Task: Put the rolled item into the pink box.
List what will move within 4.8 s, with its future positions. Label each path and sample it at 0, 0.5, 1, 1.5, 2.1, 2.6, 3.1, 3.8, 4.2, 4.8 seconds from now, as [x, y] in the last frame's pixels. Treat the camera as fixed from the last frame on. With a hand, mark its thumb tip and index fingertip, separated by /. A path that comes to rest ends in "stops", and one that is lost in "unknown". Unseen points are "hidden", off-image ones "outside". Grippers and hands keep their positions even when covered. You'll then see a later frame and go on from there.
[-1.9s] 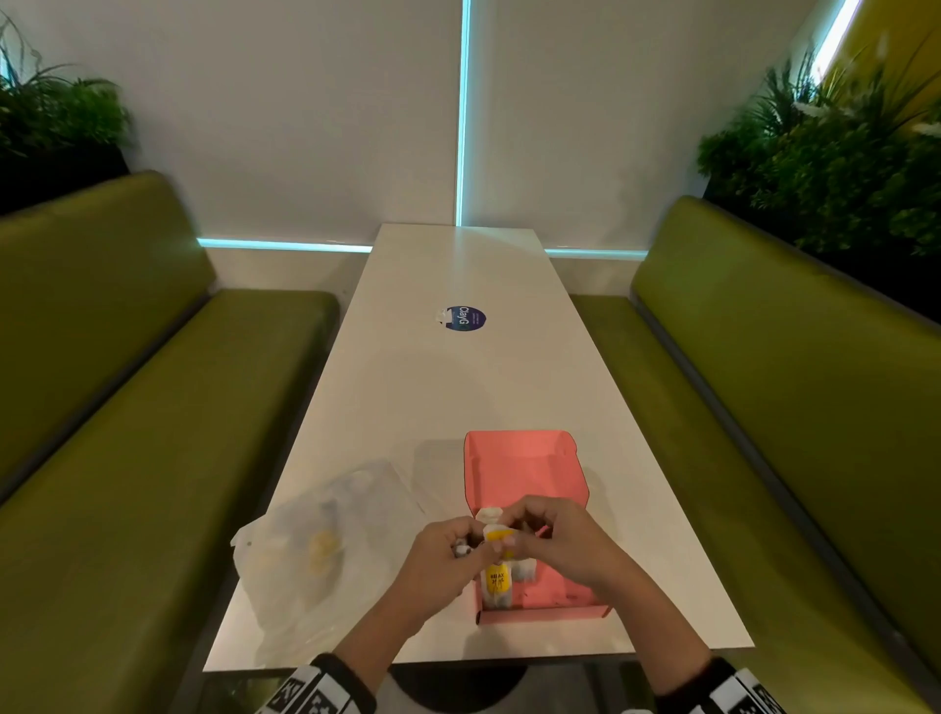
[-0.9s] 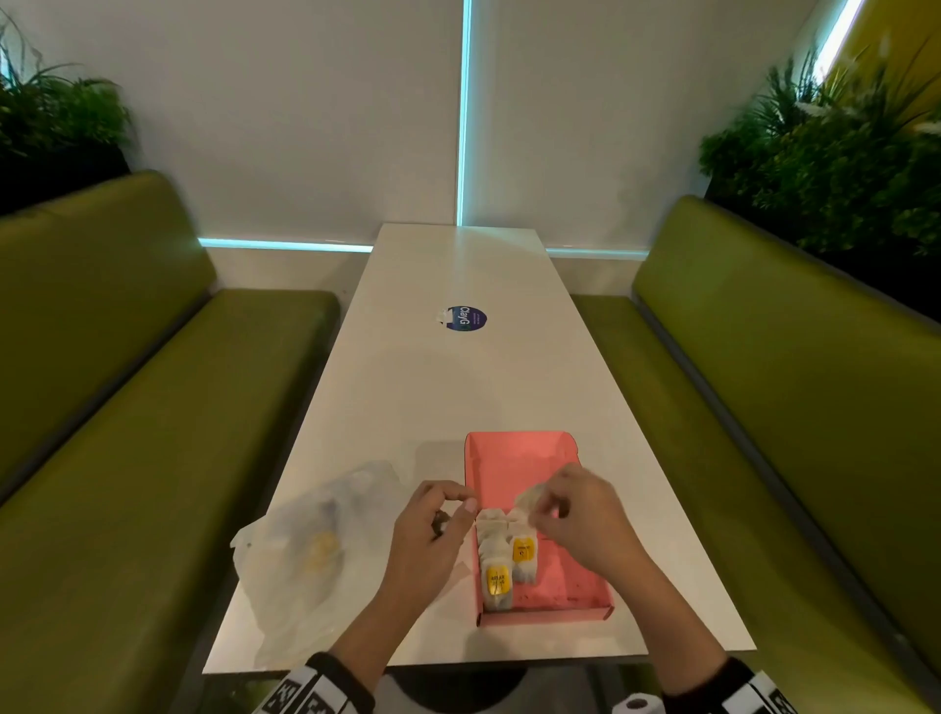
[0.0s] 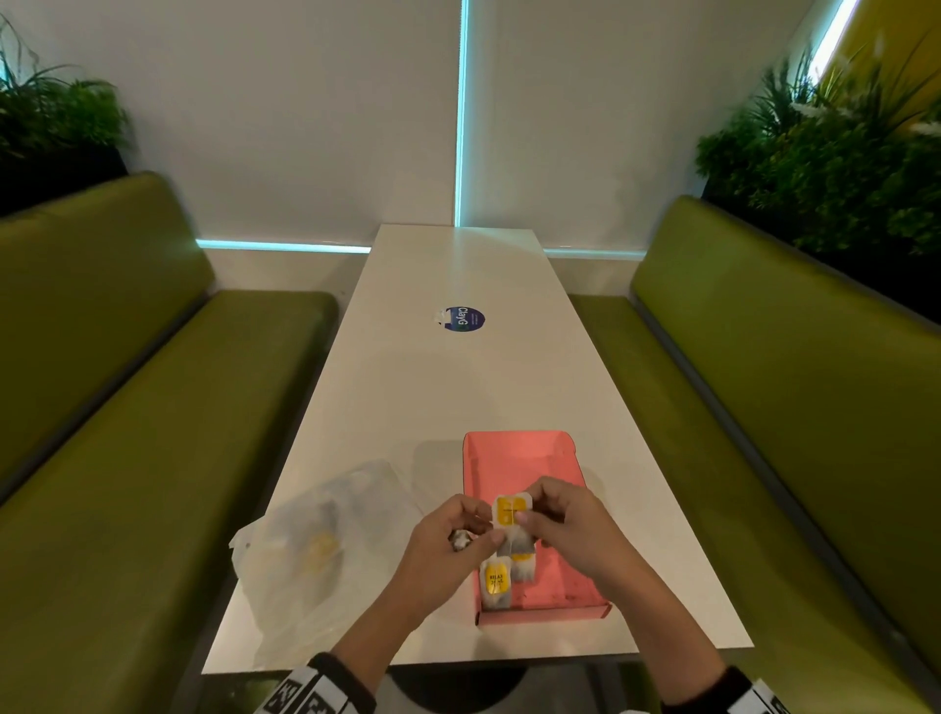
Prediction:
tea bag with yellow tag: [512, 521] [519, 514] [517, 492] [520, 496] [520, 528] [536, 569] [527, 564] [523, 561] [526, 570] [526, 570]
left hand: [500, 530]/[496, 519] [500, 524]/[501, 515] [501, 520]/[502, 526] [498, 521]/[499, 515] [499, 526]/[501, 517] [491, 575]/[476, 527] [490, 574]/[470, 528] [494, 576]/[477, 509] [511, 569]/[493, 491] [493, 526]/[486, 513]
right hand: [516, 514]/[516, 516] [508, 522]/[513, 513] [512, 499]/[508, 493] [517, 486]/[517, 491] [507, 542]/[519, 536] [529, 580]/[544, 582] [531, 580]/[552, 557] [526, 557]/[529, 555] [493, 544]/[489, 530] [492, 542]/[500, 519]

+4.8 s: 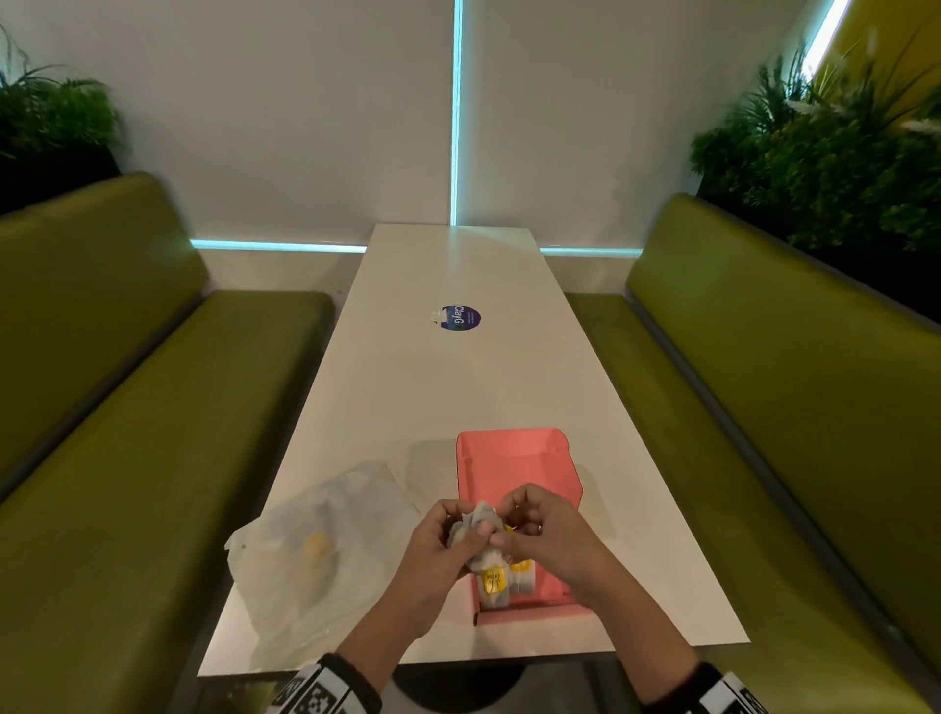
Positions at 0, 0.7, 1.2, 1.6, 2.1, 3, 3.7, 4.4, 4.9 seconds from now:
tea bag with yellow tag: [484, 529] [491, 518] [497, 524] [510, 559] [501, 530] [512, 519] [503, 541] [498, 520] [505, 500]
left hand: [489, 525]/[482, 512] [468, 495]/[488, 539] [488, 521]/[498, 523] [456, 495]/[470, 508] [502, 526]/[504, 525] [498, 525]/[490, 487] [507, 529]/[506, 531] [499, 514]/[495, 507] [501, 514]/[496, 499]
right hand: [488, 541]/[496, 517] [505, 519]/[491, 508] [504, 511]/[503, 501] [504, 534]/[514, 533] [503, 525]/[505, 510] [517, 511]/[532, 517] [511, 537]/[505, 525] [509, 527]/[516, 541] [507, 506]/[498, 490]

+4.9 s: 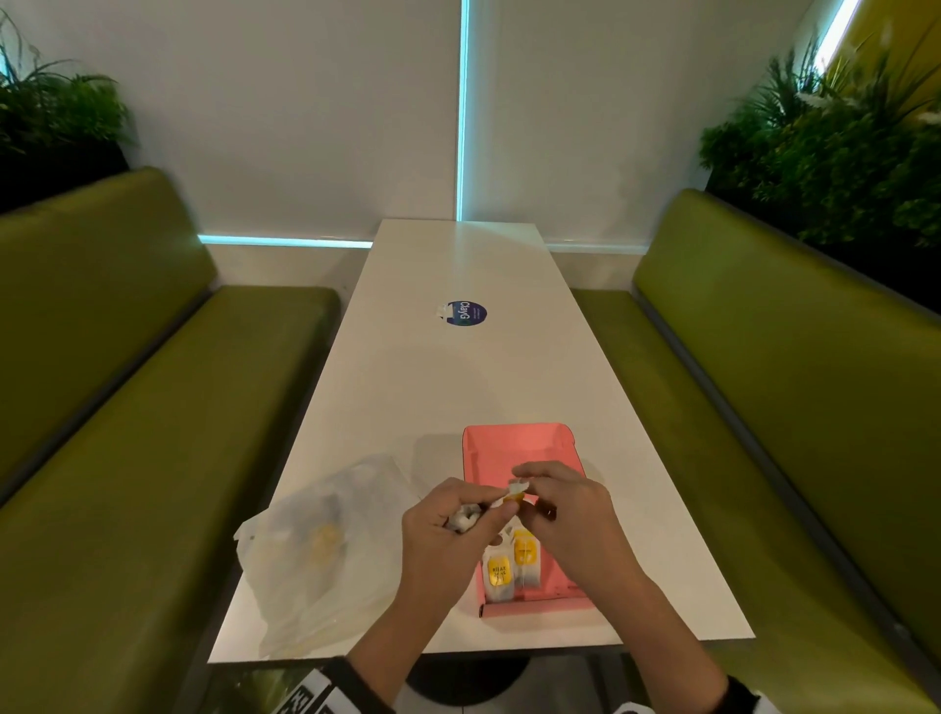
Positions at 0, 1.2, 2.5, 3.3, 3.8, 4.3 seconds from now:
tea bag with yellow tag: [512, 493] [500, 497] [532, 576] [526, 566] stops
left hand: [508, 507]/[503, 491] [496, 483]/[498, 489] [496, 572]/[473, 525] [489, 577]/[473, 534] stops
right hand: [514, 499]/[505, 483] [497, 516]/[500, 507] [539, 582]/[537, 577] [521, 568]/[534, 566] [518, 569]/[519, 562] [508, 573]/[504, 564]

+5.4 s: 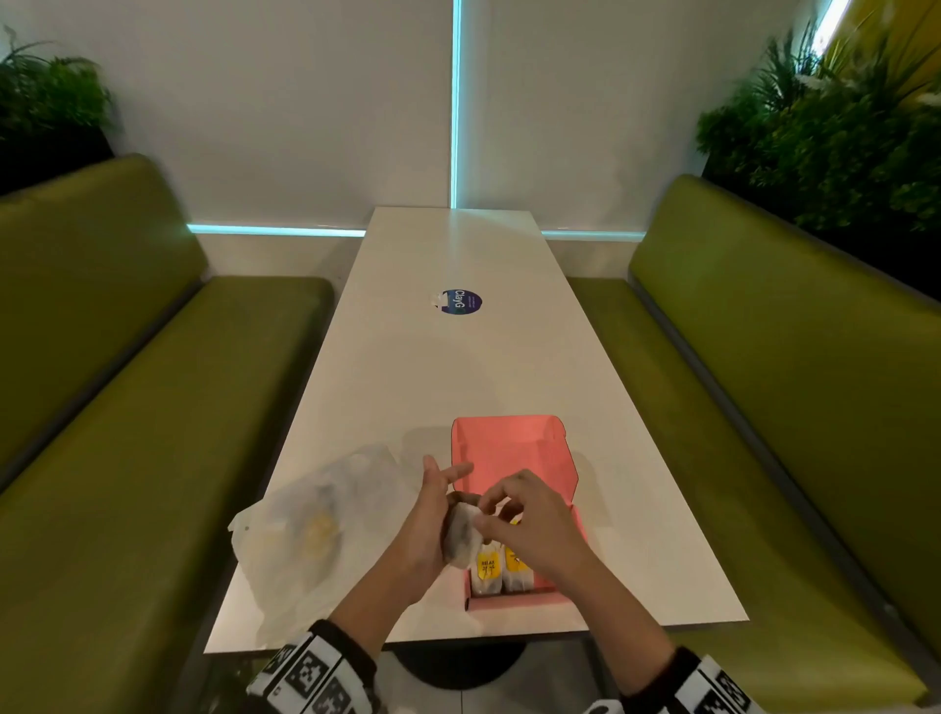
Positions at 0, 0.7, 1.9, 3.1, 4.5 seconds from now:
tea bag with yellow tag: [462, 534] [490, 497] [496, 509] [499, 491] [514, 497]
left hand: [431, 455]/[481, 465] [486, 496]/[487, 488] [497, 498]/[499, 503] [486, 489]/[492, 478] [500, 486]/[503, 491]
right hand: [475, 518]/[480, 512] [513, 465]/[514, 451] [503, 495]/[510, 491] [501, 487]/[504, 474] [505, 508]/[509, 502]

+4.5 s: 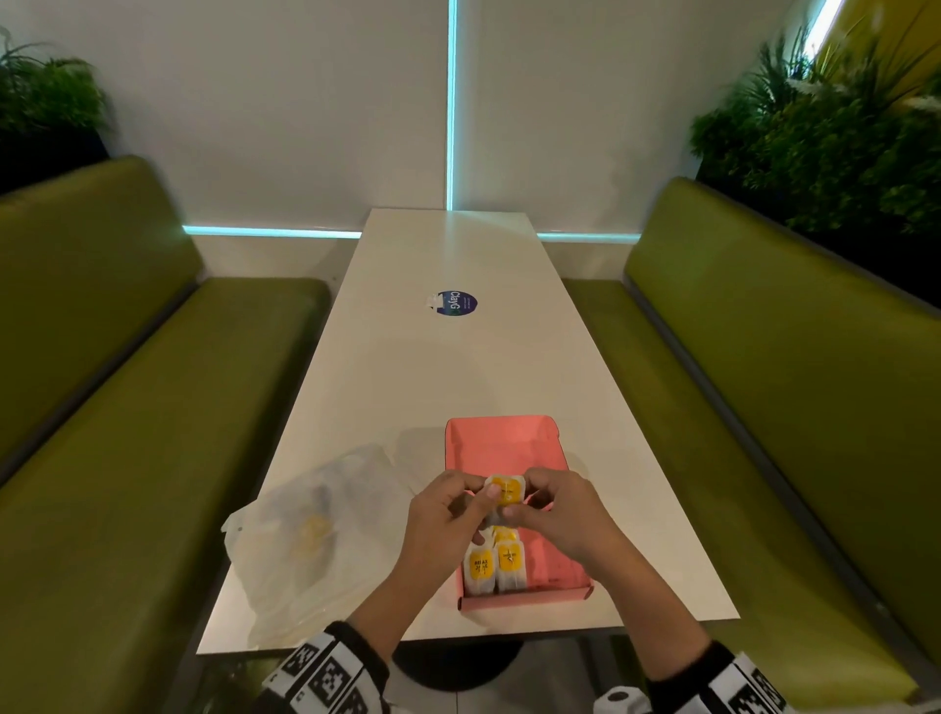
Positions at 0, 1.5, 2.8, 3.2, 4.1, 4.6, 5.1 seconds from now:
tea bag with yellow tag: [506, 496] [515, 565] stops
tea bag with yellow tag: hidden hidden [492, 517] [518, 474] [497, 503] [478, 488] [497, 498]
left hand: [492, 485]/[495, 490] [501, 560]/[506, 535] [507, 522]/[490, 479] [476, 511]/[464, 479] [498, 493]/[503, 487] [474, 481]/[483, 476] [488, 493]/[496, 477]
right hand: [497, 508]/[502, 501] [515, 582]/[529, 587] [488, 511]/[493, 501] [514, 488]/[525, 489] [498, 501]/[500, 496] [507, 484]/[510, 510] [494, 502]/[493, 493]

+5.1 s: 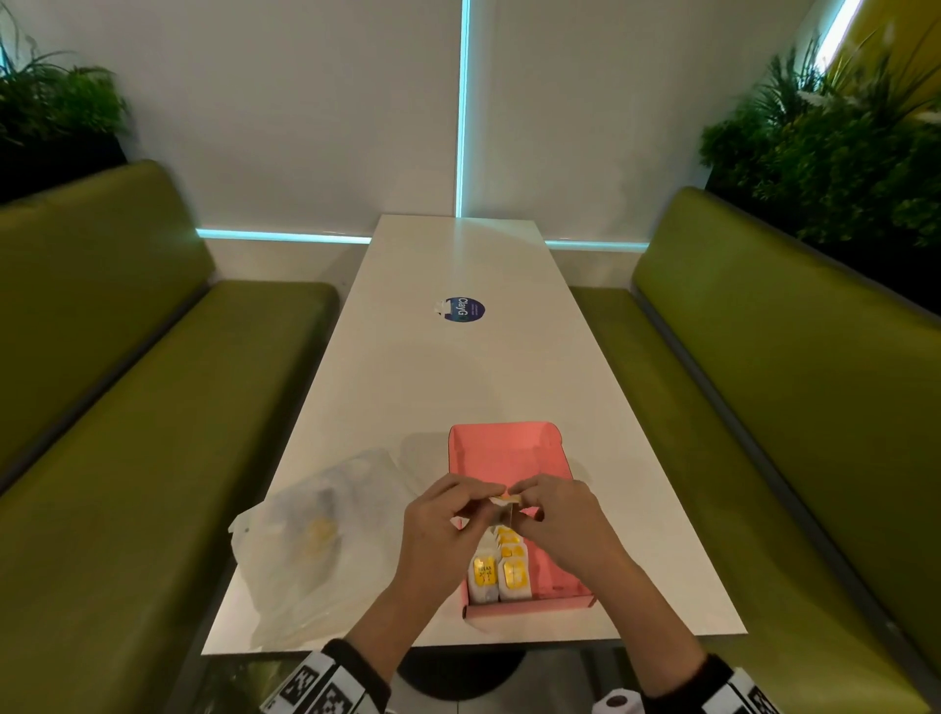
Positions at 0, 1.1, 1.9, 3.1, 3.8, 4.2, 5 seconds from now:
tea bag with yellow tag: [503, 505] [497, 501] [501, 506] [513, 484] [505, 503] [517, 493] [541, 464]
left hand: [495, 500]/[503, 484] [485, 494]/[496, 481] [493, 497]/[505, 489] [517, 508]/[509, 483] [498, 514]/[511, 510] [508, 531]/[513, 509] [510, 525]/[499, 487]
right hand: [500, 509]/[498, 500] [496, 517]/[500, 490] [493, 536]/[497, 505] [513, 475]/[511, 488] [506, 488]/[512, 488] [517, 482]/[521, 484] [536, 466]/[545, 463]

